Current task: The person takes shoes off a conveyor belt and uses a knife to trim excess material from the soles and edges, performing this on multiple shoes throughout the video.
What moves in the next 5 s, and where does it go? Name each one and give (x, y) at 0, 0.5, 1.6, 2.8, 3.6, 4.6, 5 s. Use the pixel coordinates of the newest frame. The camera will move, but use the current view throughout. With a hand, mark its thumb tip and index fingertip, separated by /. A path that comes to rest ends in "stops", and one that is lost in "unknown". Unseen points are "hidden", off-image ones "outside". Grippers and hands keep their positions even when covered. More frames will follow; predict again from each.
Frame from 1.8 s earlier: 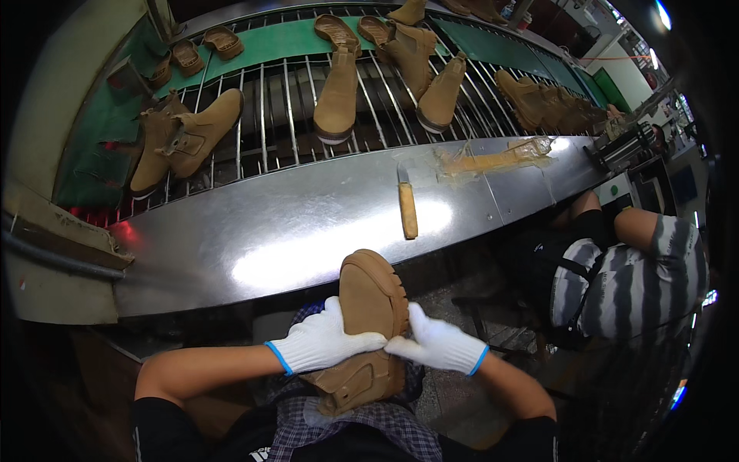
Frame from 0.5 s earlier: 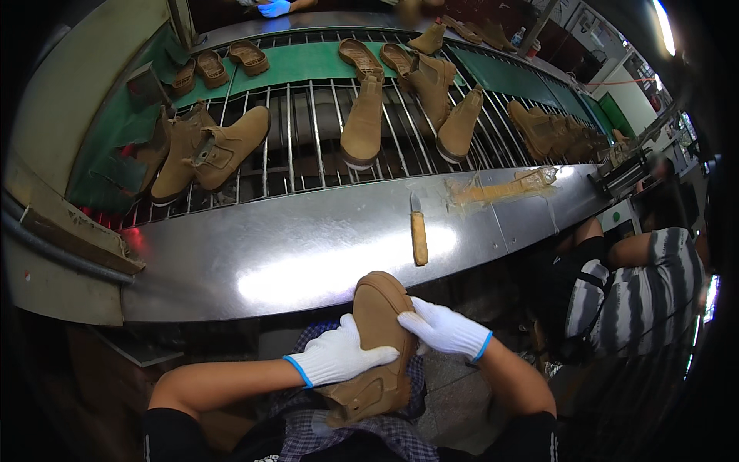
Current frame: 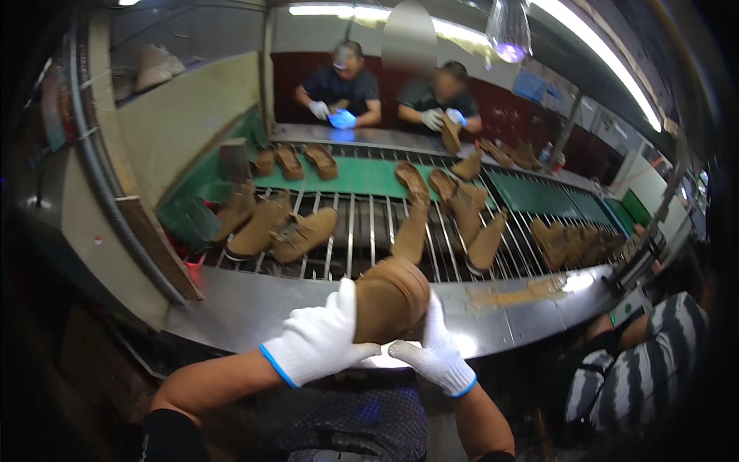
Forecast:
tan suede boot with sole: (389, 300) (351, 328) (354, 332) (349, 320) (362, 396) (357, 407) (383, 262)
wooden-handled knife: (442, 325) (439, 321) (439, 293) (423, 322) (430, 326) stops
left hand: (374, 350)/(343, 288) (321, 334)/(315, 285) (325, 343)/(319, 313) (350, 335)/(344, 280) (339, 363)/(348, 350) (332, 389)/(333, 362) (278, 328)/(279, 311)
right hand: (384, 350)/(422, 282) (430, 337)/(441, 313) (414, 313)/(421, 316) (416, 325)/(423, 327) (385, 368)/(360, 362) (377, 372)/(343, 372) (415, 238)/(433, 233)

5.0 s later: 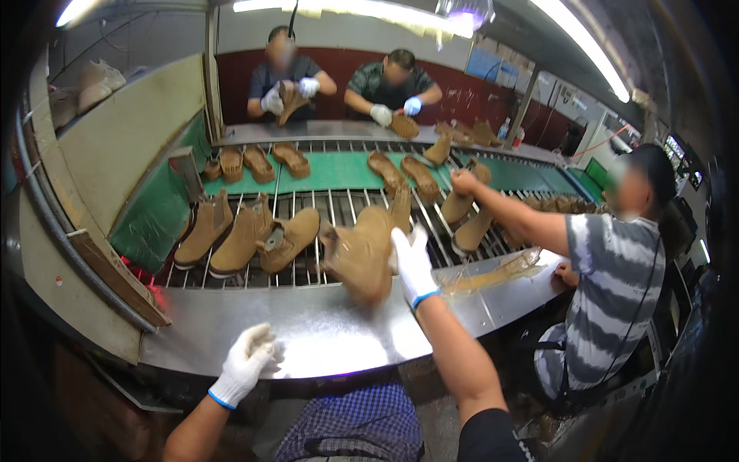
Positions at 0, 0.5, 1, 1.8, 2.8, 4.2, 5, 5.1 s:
brown rubber sole: (386, 172) (386, 172) (390, 170) (239, 287) (207, 328) stops
brown rubber sole: (420, 178) (420, 178) (422, 171) (329, 260) (301, 290) (317, 368) (342, 398) (339, 404)
tan suede boot upper: (472, 231) (472, 231) (472, 231) (472, 231) (486, 235) (396, 404) (372, 447) (367, 448)
left hand: (269, 347)/(265, 327) (359, 200)/(359, 178) (399, 197)/(397, 190) (239, 354)/(243, 337) (299, 365)/(290, 340) (321, 360)/(326, 292) (354, 373)/(370, 367) (351, 371)/(368, 374)
right hand: (397, 230)/(412, 222) (437, 212)/(450, 198) (427, 199)/(434, 196) (324, 320)/(335, 302) (487, 227)/(495, 226) (421, 395)/(385, 394) (389, 433)/(363, 433) (389, 437)/(363, 437)

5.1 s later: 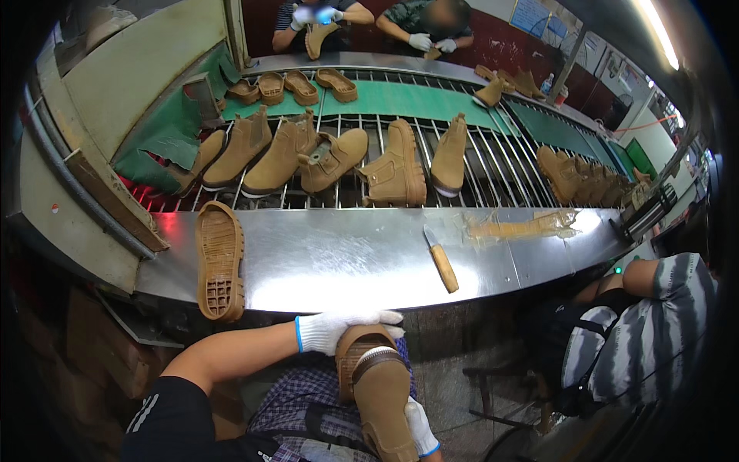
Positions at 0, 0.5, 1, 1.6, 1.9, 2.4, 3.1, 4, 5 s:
wooden-handled knife: (441, 261) (441, 261) (441, 261) (441, 261) (441, 261) (441, 261) (441, 257) (358, 381) (366, 284)
brown rubber sole: (361, 351) (374, 351) (376, 354) (385, 357) (386, 361) (369, 328) (320, 283) (309, 298) (337, 304)
tan suede boot upper: (385, 407) (385, 403) (385, 407) (390, 407) (390, 410) (391, 383) (314, 332) (288, 354) (303, 367)
left hand: (380, 312)/(398, 317) (395, 322)/(412, 328) (397, 331)/(415, 337) (407, 338)/(421, 346) (409, 341)/(424, 348) (374, 302)/(396, 310) (316, 260)/(335, 278) (314, 274)/(335, 294) (348, 281)/(356, 290)
right hand: (410, 396)/(382, 392) (403, 410)/(380, 406) (404, 410)/(380, 408) (407, 412)/(383, 412) (407, 415)/(383, 420) (395, 382)/(377, 384) (441, 270)/(445, 260) (352, 378)/(364, 375) (348, 296)/(360, 290)

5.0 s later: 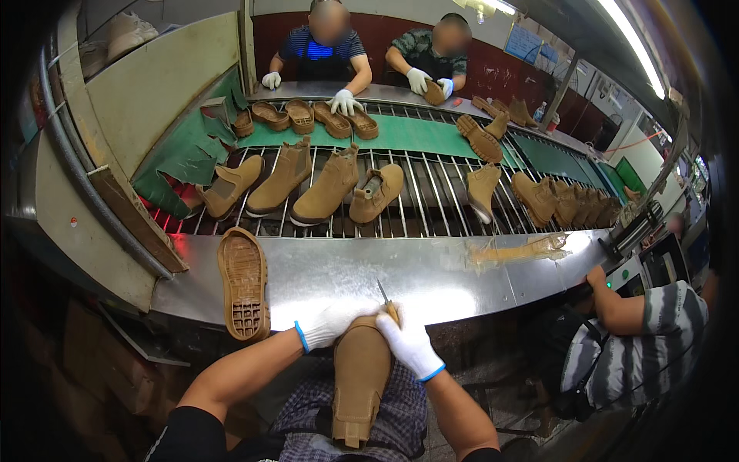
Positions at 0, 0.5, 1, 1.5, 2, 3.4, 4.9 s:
wooden-handled knife: (389, 306) (395, 286) (439, 263) stops
brown rubber sole: (364, 325) (381, 316) (378, 343) (385, 265) (383, 258) (449, 252) (436, 324)
tan suede boot upper: (360, 379) (371, 373) (381, 388) (340, 285) (327, 289) (418, 273) (413, 344)
left hand: (373, 304)/(378, 312) (374, 293)/(386, 304) (337, 339)/(338, 318) (332, 319)/(309, 263) (319, 321)/(279, 269) (411, 280)/(397, 249) (413, 379)/(424, 357)
right hand: (375, 318)/(381, 312) (382, 291)/(394, 283) (407, 324)/(412, 307) (390, 314)/(413, 232) (433, 237)/(396, 220) (453, 248)/(448, 233) (463, 365)/(480, 340)

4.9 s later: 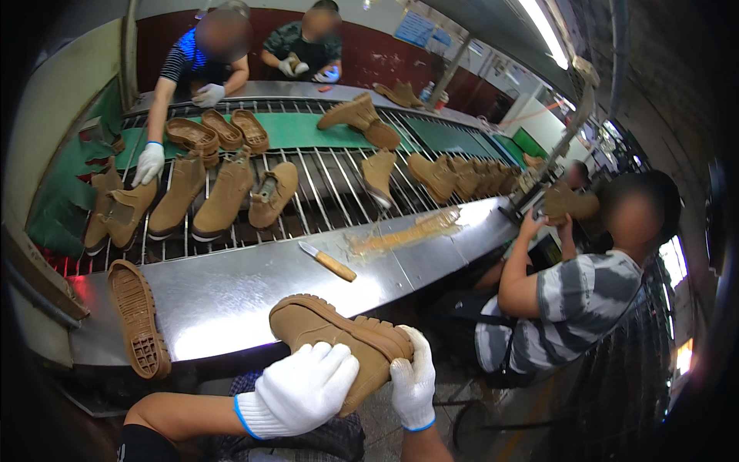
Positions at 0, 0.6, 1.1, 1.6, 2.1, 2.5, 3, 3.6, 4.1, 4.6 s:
wooden-handled knife: (329, 262) (329, 262) (329, 262) (329, 262) (329, 262) (329, 262) (329, 262) (317, 260) (343, 252) (249, 315)
brown rubber sole: (352, 326) (334, 363) (319, 377) (314, 382) (316, 376) (316, 377) (314, 378) (222, 282) (213, 269) (217, 279)
tan suede boot upper: (335, 350) (310, 379) (290, 386) (286, 394) (291, 391) (290, 391) (286, 389) (215, 299) (216, 291) (220, 311)
left hand: (347, 385)/(350, 362) (331, 440)/(342, 423) (283, 444)/(305, 436) (289, 394)/(262, 383) (307, 392)/(265, 383) (306, 389)/(267, 379) (299, 395)/(270, 378) (231, 313)/(216, 293) (190, 301)/(168, 253) (201, 308)/(189, 284)
right hand: (392, 359)/(401, 330) (350, 415)/(358, 390) (309, 416)/(311, 406) (318, 368)/(329, 384) (310, 375)/(327, 388) (311, 396)/(332, 379) (304, 421)/(308, 389) (326, 288)/(326, 274) (350, 259)/(350, 250) (265, 334)/(274, 320)

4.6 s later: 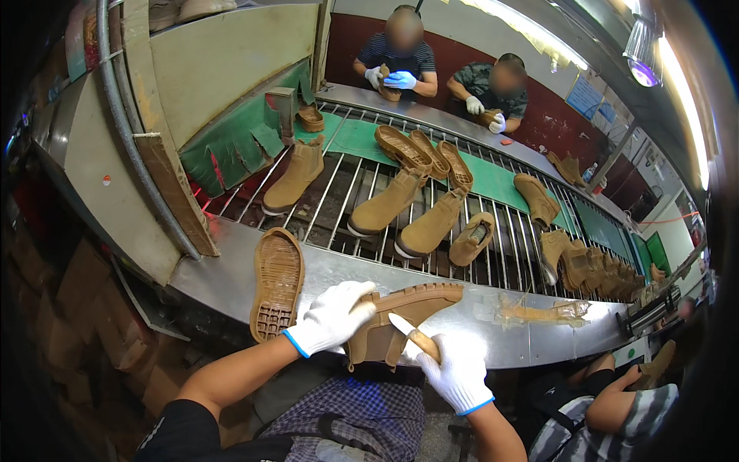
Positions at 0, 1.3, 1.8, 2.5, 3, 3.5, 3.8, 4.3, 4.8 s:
wooden-handled knife: (418, 338) (482, 336) stops
brown rubber sole: (410, 297) (445, 293) (482, 281) (544, 235) stops
tan suede boot upper: (389, 323) (413, 356) (502, 277) (534, 232) stops
tan suede boot upper: (553, 254) (553, 254) (553, 254) (558, 256) (586, 279) (564, 359) (548, 323) (459, 377) (457, 381)
left hand: (374, 315)/(369, 287) (443, 317)/(442, 297) (412, 330)/(410, 299) (382, 354)/(383, 335) (306, 352)/(293, 315) (309, 385)/(292, 319) (271, 358)/(230, 204) (413, 357)/(433, 283) (378, 301)/(376, 277)
right hand: (421, 360)/(433, 351) (436, 368)/(403, 353) (530, 284)/(509, 277) (560, 280)/(569, 279) (609, 330)/(590, 319) (583, 417)/(555, 395) (589, 374)/(569, 351) (510, 397)/(479, 384) (485, 371)/(444, 366)

